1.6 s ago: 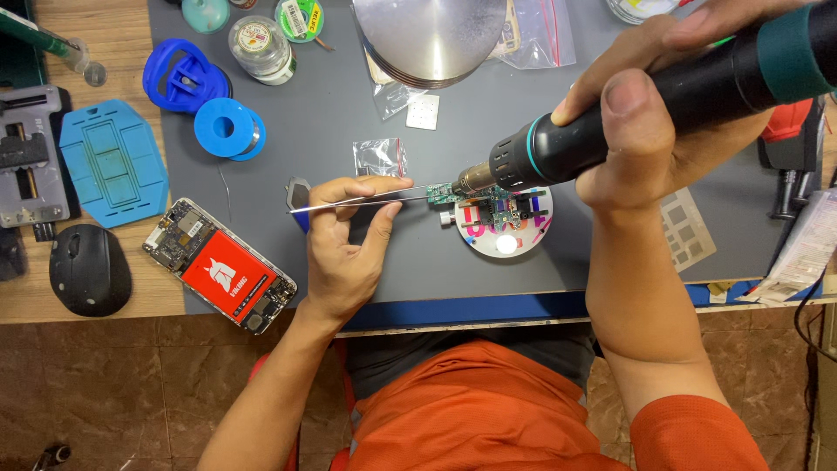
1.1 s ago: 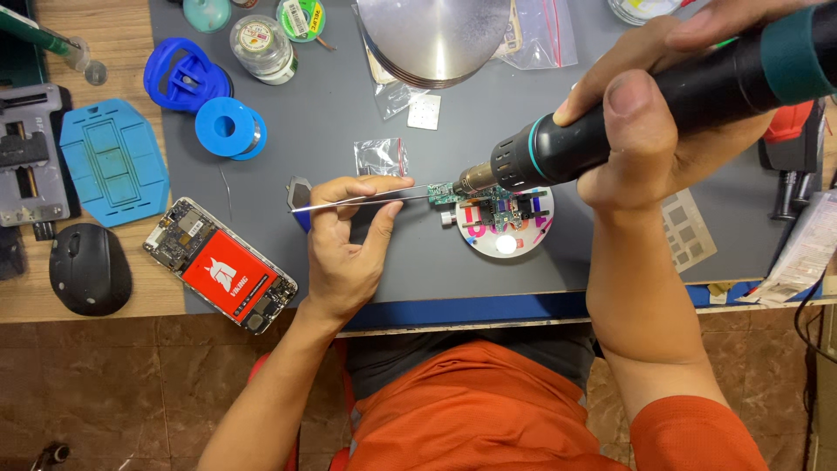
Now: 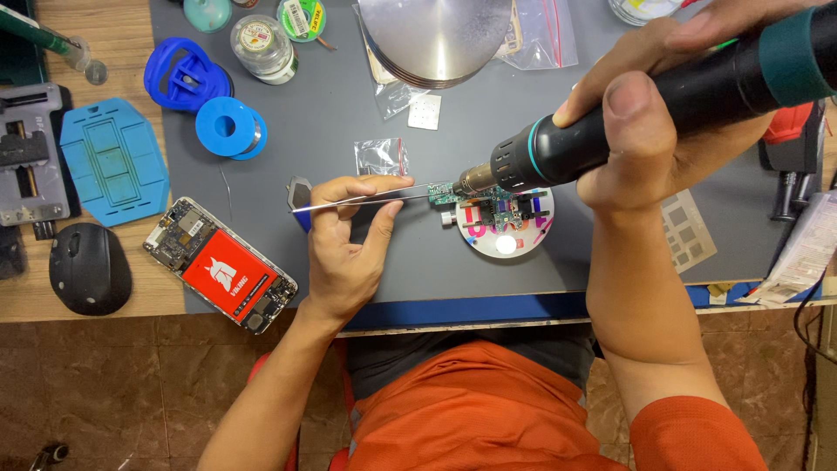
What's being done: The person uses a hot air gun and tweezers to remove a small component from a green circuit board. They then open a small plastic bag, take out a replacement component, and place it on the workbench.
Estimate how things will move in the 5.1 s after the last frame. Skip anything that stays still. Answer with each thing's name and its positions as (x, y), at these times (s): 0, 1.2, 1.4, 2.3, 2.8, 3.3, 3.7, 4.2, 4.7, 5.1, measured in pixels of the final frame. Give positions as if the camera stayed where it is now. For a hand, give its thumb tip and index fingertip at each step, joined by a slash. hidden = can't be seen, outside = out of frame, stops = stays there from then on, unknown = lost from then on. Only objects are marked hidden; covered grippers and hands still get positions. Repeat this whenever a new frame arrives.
left hand: (394, 206)/(368, 194) (395, 206)/(369, 194) (395, 206)/(368, 194) (387, 206)/(357, 194) (387, 208)/(359, 195) (389, 208)/(359, 195) (383, 206)/(353, 195) (381, 205)/(349, 195) (386, 208)/(355, 196) (397, 207)/(368, 195)
right hand: (625, 70)/(671, 44) (621, 70)/(668, 43) (620, 69)/(675, 37) (615, 67)/(671, 42) (618, 73)/(628, 84) (621, 78)/(619, 95) (610, 72)/(669, 44) (608, 71)/(666, 47) (638, 62)/(690, 32) (642, 63)/(675, 25)

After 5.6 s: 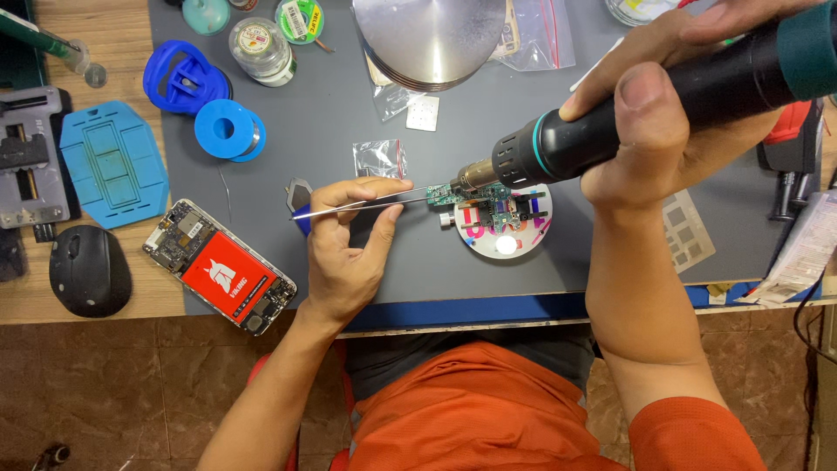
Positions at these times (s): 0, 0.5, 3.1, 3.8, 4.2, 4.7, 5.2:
black and teal hot air gun: (660, 107) (638, 118) hidden hidden hidden hidden hidden
metal tweezers: (362, 204) (348, 200) (332, 193) (330, 192) (301, 203) stops
round colourful holder with green circuit board: (502, 218) (502, 218) (502, 218) (492, 213) (499, 161) (489, 159) (492, 162)
left hand: (397, 209)/(368, 197) (378, 203)/(348, 196) (365, 195)/(331, 185) (360, 195)/(329, 188) (333, 198)/(298, 196) (340, 201)/(305, 198) (342, 201)/(307, 199)
right hand: (639, 68)/(664, 30) (606, 74)/(664, 45) outside (463, 255)/(509, 160) (460, 196)/(528, 135) (456, 193)/(525, 146) (456, 195)/(529, 151)

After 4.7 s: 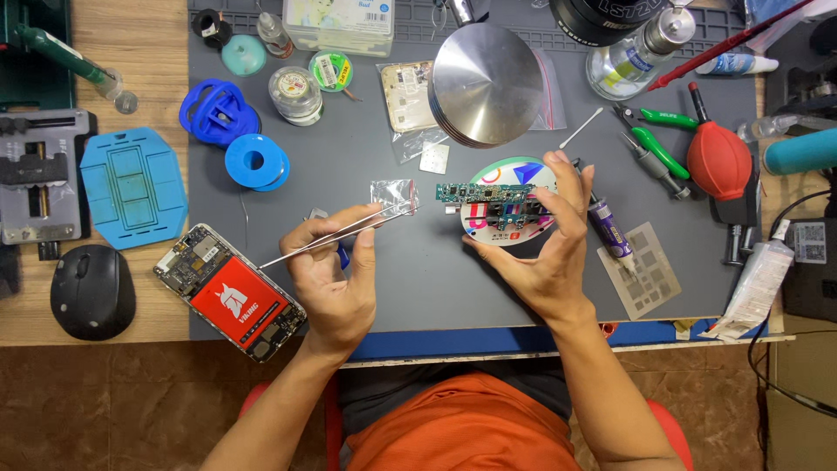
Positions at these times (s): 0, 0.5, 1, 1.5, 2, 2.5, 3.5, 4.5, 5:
metal tweezers: (335, 235) (337, 236) (337, 236) (322, 233) (328, 234) (330, 236) (608, 231) (581, 223) (581, 223)
round colourful holder with green circuit board: (506, 203) (509, 206) (501, 212) (505, 230) (505, 228) (510, 235) (504, 233) (495, 235) (494, 234)
left hand: (368, 234)/(339, 229) (370, 234)/(341, 230) (368, 234)/(341, 229) (353, 228)/(322, 224) (356, 229)/(327, 225) (359, 230)/(331, 226) (458, 279)/(467, 260) (436, 231)/(438, 218) (442, 226)/(440, 221)
right hand: (467, 230)/(537, 194) (467, 232)/(540, 198) (459, 245)/(538, 197) (468, 264)/(534, 202) (477, 268)/(543, 192) (477, 278)/(555, 205) (578, 249)/(582, 249) (478, 280)/(528, 198) (471, 281)/(531, 197)

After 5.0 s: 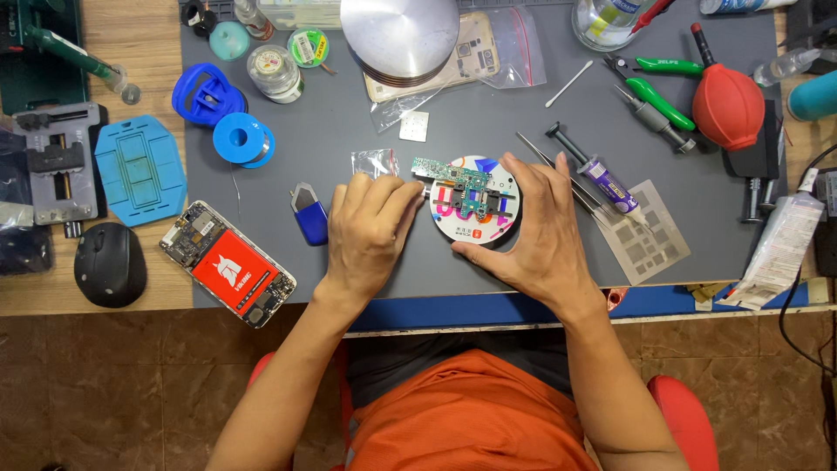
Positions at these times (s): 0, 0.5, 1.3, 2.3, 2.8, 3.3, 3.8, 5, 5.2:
small clear zip bag: (374, 164) (374, 164) (377, 166) (451, 231) (472, 232) (461, 225) (444, 217) (369, 195) (374, 200)
left hand: (421, 193)/(419, 188) (400, 187)/(391, 172) (367, 181)/(364, 176) (427, 231)/(445, 222) (446, 245)/(456, 217) (434, 227)/(448, 225) (411, 217)/(412, 196) (380, 207)/(367, 187) (376, 198)/(377, 198)
right hand: (456, 249)/(507, 157) (452, 249)/(503, 155) (450, 247)/(498, 157) (529, 224)/(507, 202) (485, 216)/(487, 227) (473, 212)/(472, 209) (478, 215)/(472, 187) (386, 194)/(376, 175) (390, 198)/(380, 176)

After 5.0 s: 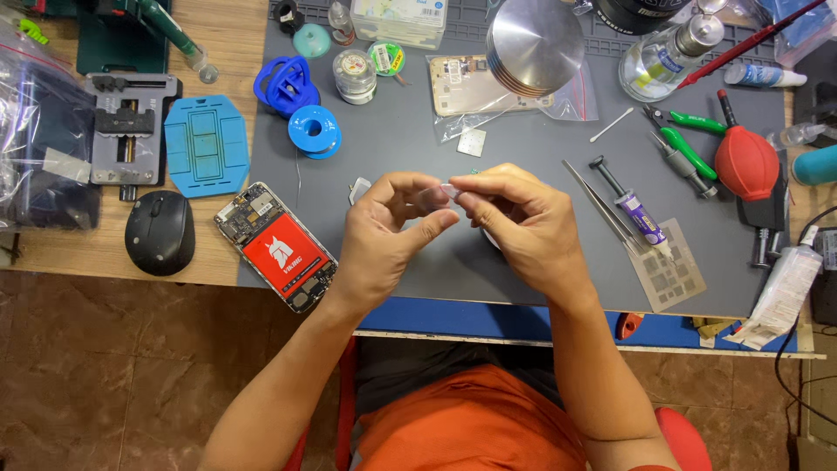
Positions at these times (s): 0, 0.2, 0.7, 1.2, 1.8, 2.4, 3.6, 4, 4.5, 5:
small clear zip bag: (438, 198) (438, 204) (435, 203) (432, 206) (435, 192) (439, 189) (383, 169) (392, 201) (395, 213) hidden
small black square chip: hidden hidden hidden hidden hidden hidden (414, 217) (424, 196) (425, 197) (406, 199)
tiny grey square chip: hidden hidden hidden hidden hidden hidden (421, 226) (429, 209) (421, 221) (413, 234)
left hand: (451, 209)/(438, 190) (447, 200)/(446, 201) (445, 204)/(444, 195) (440, 201)/(425, 181) (437, 201)/(434, 206) (446, 209)/(436, 203) (371, 166)/(378, 169) (376, 190)/(391, 183) (418, 204)/(418, 204) (400, 194)/(400, 211)
right hand: (464, 196)/(456, 178) (468, 200)/(459, 180) (452, 210)/(453, 202) (449, 209)/(446, 206) (447, 200)/(445, 206) (449, 200)/(448, 199) (434, 213)/(408, 176) (498, 172)/(432, 154) (512, 178)/(437, 154) (435, 226)/(423, 167)

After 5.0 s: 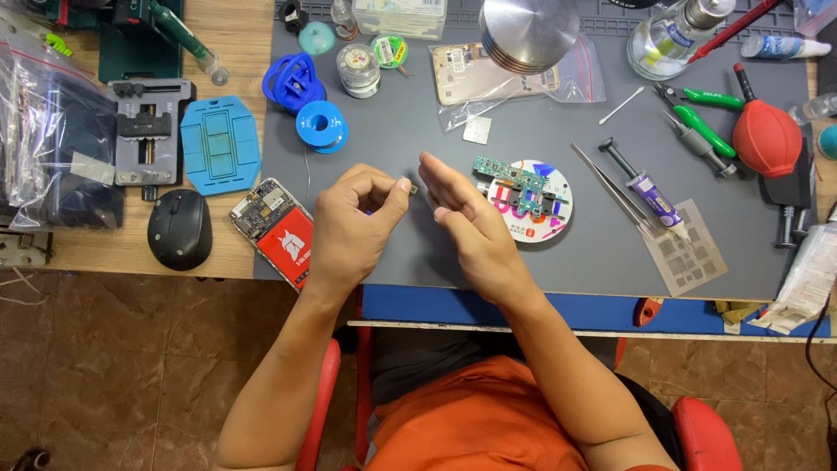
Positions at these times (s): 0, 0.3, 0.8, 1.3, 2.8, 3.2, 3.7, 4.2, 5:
round colourful holder with green circuit board: (527, 198) (527, 198) (527, 198) (527, 198) (527, 198) (527, 198) (527, 198) (546, 150) (550, 126)
small clear zip bag: hidden hidden hidden hidden hidden hidden (399, 148) (444, 183) (444, 183)
small black square chip: (412, 188) (421, 192) hidden hidden (582, 235) stops
left hand: (405, 183)/(406, 200) (411, 186)/(413, 201) (424, 202)/(423, 206) (427, 211)/(427, 216) (416, 230)/(405, 225) (431, 170)/(421, 172) (422, 138)/(424, 129) (456, 180)/(456, 157) (467, 181)/(466, 163)
right hand: (440, 214)/(427, 156) (434, 200)/(427, 174) (433, 209)/(431, 194) (454, 219)/(454, 208) (620, 245)/(621, 230) (615, 242)/(619, 227) (551, 248)/(604, 187) (525, 188)/(571, 108) (774, 250)/(774, 238)

